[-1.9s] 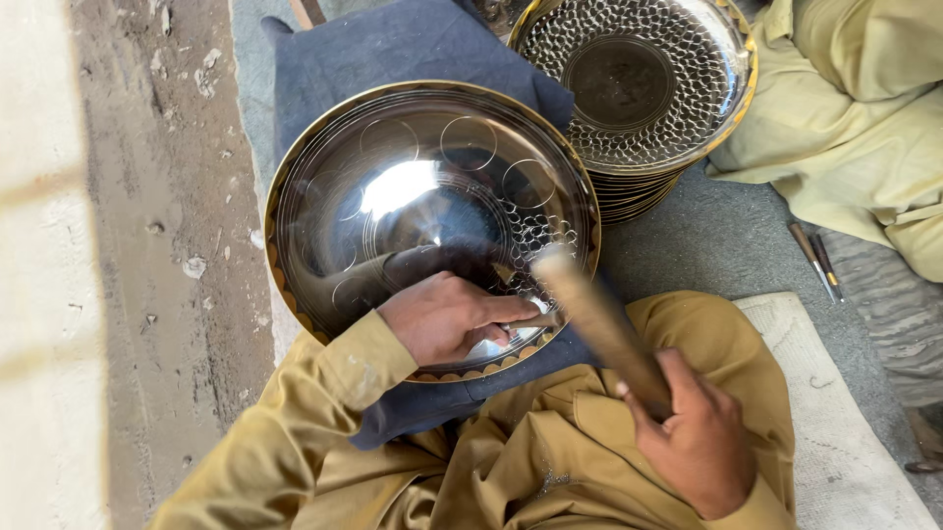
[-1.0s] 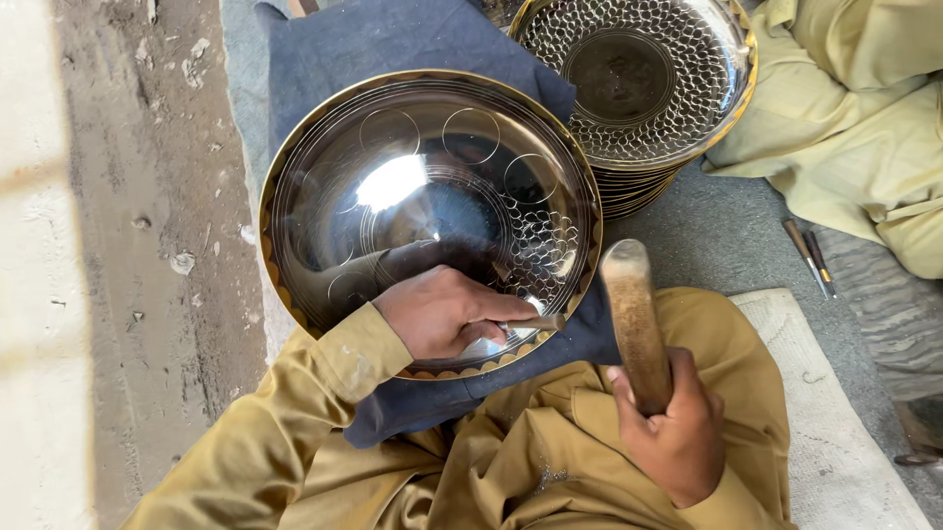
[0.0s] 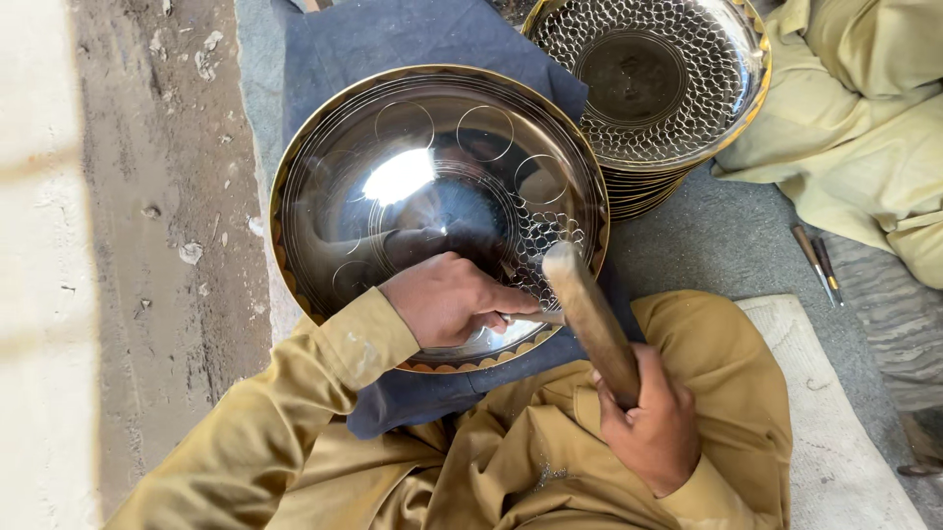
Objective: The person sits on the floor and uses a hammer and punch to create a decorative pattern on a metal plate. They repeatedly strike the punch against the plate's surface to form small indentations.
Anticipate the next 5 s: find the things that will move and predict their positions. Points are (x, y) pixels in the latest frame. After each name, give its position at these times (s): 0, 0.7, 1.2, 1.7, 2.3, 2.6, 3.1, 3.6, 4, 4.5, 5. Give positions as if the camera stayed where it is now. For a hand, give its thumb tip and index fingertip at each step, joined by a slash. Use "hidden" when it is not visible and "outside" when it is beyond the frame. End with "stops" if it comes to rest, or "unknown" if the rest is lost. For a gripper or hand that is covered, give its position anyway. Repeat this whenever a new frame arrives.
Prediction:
wooden mallet stick: (592, 324) (650, 255) (546, 264) (581, 328) (562, 95) (626, 162) (592, 281) (559, 239) (628, 264) (625, 310) (621, 331)
small metal punch: (535, 317) (425, 289) (497, 295) (517, 310) (394, 307) (493, 289) (487, 285) (411, 304) (431, 289) (516, 283) (532, 305)
left hand: (487, 320)/(539, 305) (463, 307)/(438, 295) (483, 325)/(510, 277) (461, 326)/(527, 304) (417, 344)/(403, 300) (483, 322)/(500, 267) (478, 307)/(494, 270) (448, 305)/(419, 306) (462, 304)/(443, 285) (496, 309)/(531, 273) (466, 294)/(532, 288)
right hand: (597, 378)/(617, 357) (625, 260)/(603, 226) (614, 333)/(620, 277) (605, 395)/(622, 347) (581, 194)/(607, 151) (603, 268)/(657, 212) (626, 350)/(633, 296) (530, 243)/(525, 211) (647, 276)/(601, 231) (631, 377)/(657, 347) (604, 377)/(624, 362)

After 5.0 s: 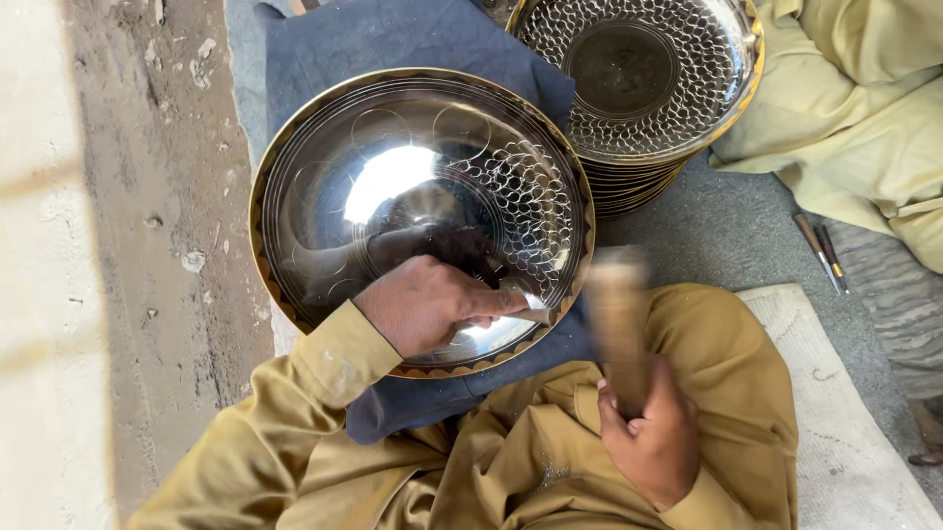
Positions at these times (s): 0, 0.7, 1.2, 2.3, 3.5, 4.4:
wooden mallet stick: (622, 336) (458, 218) (480, 237) (615, 262) (591, 303) (556, 223)
small metal punch: (528, 312) (409, 291) (394, 311) (432, 294) (489, 298) (388, 318)
left hand: (461, 303)/(527, 296) (441, 305)/(420, 288) (434, 310)/(409, 307) (454, 299)/(443, 284) (457, 321)/(496, 287) (433, 319)/(406, 315)
right hand: (605, 382)/(625, 368) (575, 258)/(547, 202) (459, 256)/(463, 225) (628, 282)/(586, 219) (622, 369)/(639, 325) (519, 252)/(520, 238)

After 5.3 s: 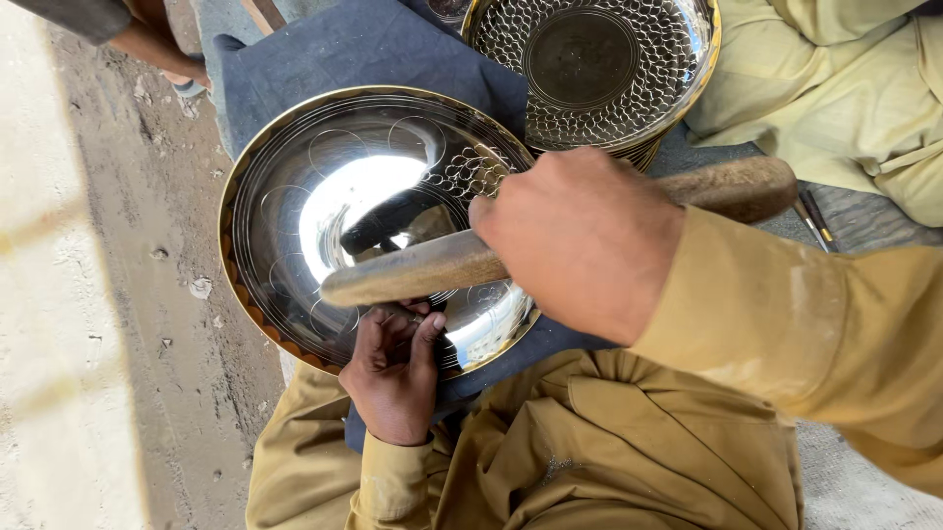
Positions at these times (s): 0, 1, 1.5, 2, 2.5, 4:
wooden mallet stick: (560, 236) (602, 343) (577, 299) (563, 335) (508, 253) (352, 226)
small metal punch: (401, 309) (504, 336) (499, 307) (499, 319) (434, 285) (374, 319)
left hand: (435, 318)/(411, 309) (466, 343)/(507, 323) (450, 319)/(500, 299) (439, 321)/(497, 304) (430, 314)/(430, 276) (417, 320)/(386, 319)
right hand: (535, 245)/(518, 223) (579, 370)/(606, 355) (590, 361)/(609, 331) (587, 381)/(597, 348) (595, 301)/(592, 260) (400, 190)/(382, 159)

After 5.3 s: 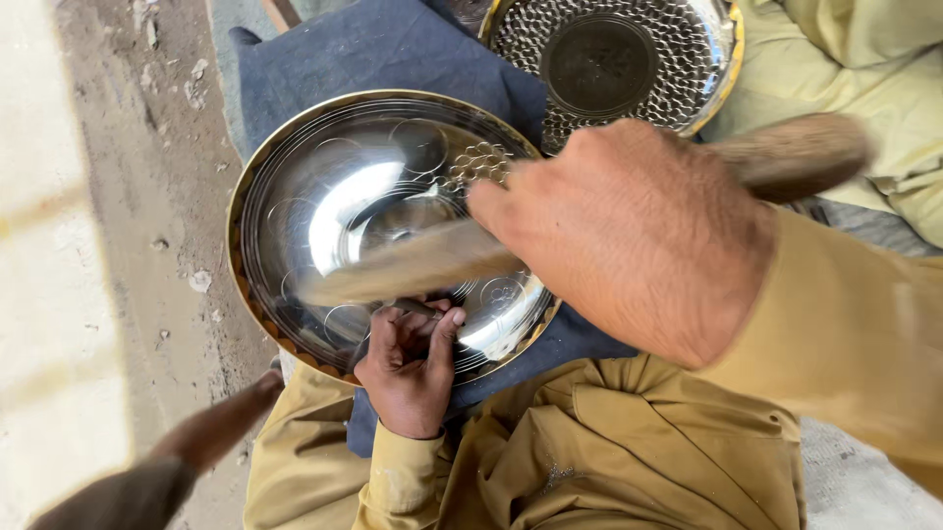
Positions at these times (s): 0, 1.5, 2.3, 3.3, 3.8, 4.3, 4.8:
wooden mallet stick: (589, 218) (613, 345) (576, 301) (636, 348) (720, 363) (595, 240) (563, 230)
small metal punch: (418, 311) (529, 336) (496, 301) (314, 330) (289, 382) (305, 435) (227, 338)
shiny gold-rimmed plate with partial pattern: (395, 238) (395, 238) (395, 238) (395, 238) (404, 250) (439, 299) (423, 243)
left hand: (452, 313)/(420, 309) (480, 328)/(533, 319) (477, 321)/(490, 287) (365, 342)/(324, 302) (322, 390)/(280, 357) (348, 435)/(302, 398) (270, 341)/(243, 317)
right hand: (553, 235)/(540, 203) (601, 373)/(626, 359) (634, 369)/(634, 323) (651, 345)/(634, 324) (697, 331)/(685, 319) (610, 326)/(612, 263) (561, 304)/(590, 294)

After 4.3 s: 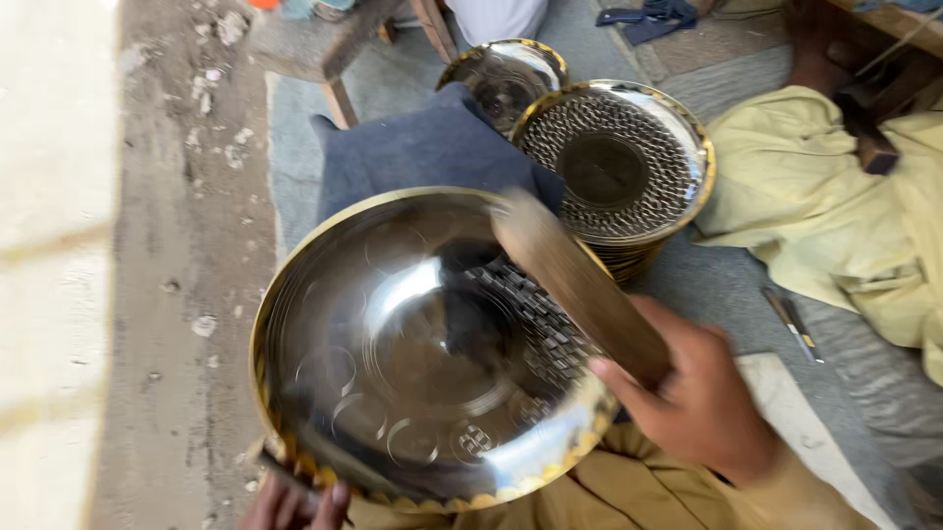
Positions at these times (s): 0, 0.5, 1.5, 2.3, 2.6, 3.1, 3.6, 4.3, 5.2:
wooden mallet stick: (586, 291) (555, 292) (606, 316) (577, 322) (586, 303) (507, 265) (541, 321) (581, 333) (600, 286)
small metal punch: (292, 477) (271, 350) (516, 325) (520, 331) (434, 330) (445, 337) (474, 337) (499, 356) (511, 326)
shiny gold-rimmed plate with partial pattern: (439, 349) (442, 287) stops
left hand: (335, 480)/(294, 439) (306, 357)/(287, 334) (500, 350)/(518, 312) (486, 347)/(521, 320) (461, 361)/(444, 322) (463, 366)/(451, 330) (468, 369)/(475, 322) (481, 386)/(504, 344) (498, 353)/(517, 309)
right hand: (598, 360)/(599, 311) (552, 355)/(576, 348) (627, 381)/(641, 341) (617, 379)/(634, 348) (620, 373)/(633, 325) (603, 329)/(574, 275) (609, 360)/(597, 314) (591, 408)/(604, 367) (620, 357)/(647, 307)

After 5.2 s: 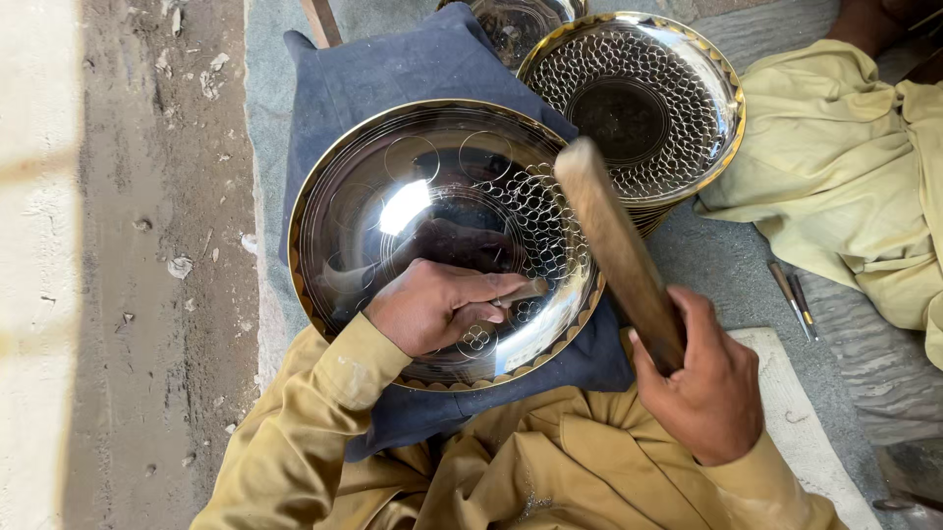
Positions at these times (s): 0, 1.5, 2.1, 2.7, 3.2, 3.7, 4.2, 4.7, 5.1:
wooden mallet stick: (622, 258) (558, 258) (550, 262) (588, 303) (612, 202) (560, 264) (587, 253) (581, 229) (640, 280)
small metal punch: (520, 291) (437, 291) (466, 295) (498, 314) (374, 299) (474, 241) (513, 272) (501, 265) (529, 275)
left hand: (503, 319)/(529, 275) (454, 327)/(440, 283) (460, 328)/(467, 279) (479, 345)/(499, 300) (405, 323)/(388, 288) (491, 289)/(482, 228) (510, 293)/(519, 247) (497, 293)/(500, 246) (513, 303)/(530, 260)
right hand: (633, 336)/(671, 285) (608, 325)/(611, 275) (619, 334)/(610, 287) (601, 387)/(616, 344) (608, 302)/(634, 274) (551, 351)/(586, 329) (664, 305)/(664, 238) (687, 320)/(675, 263) (650, 346)/(672, 315)

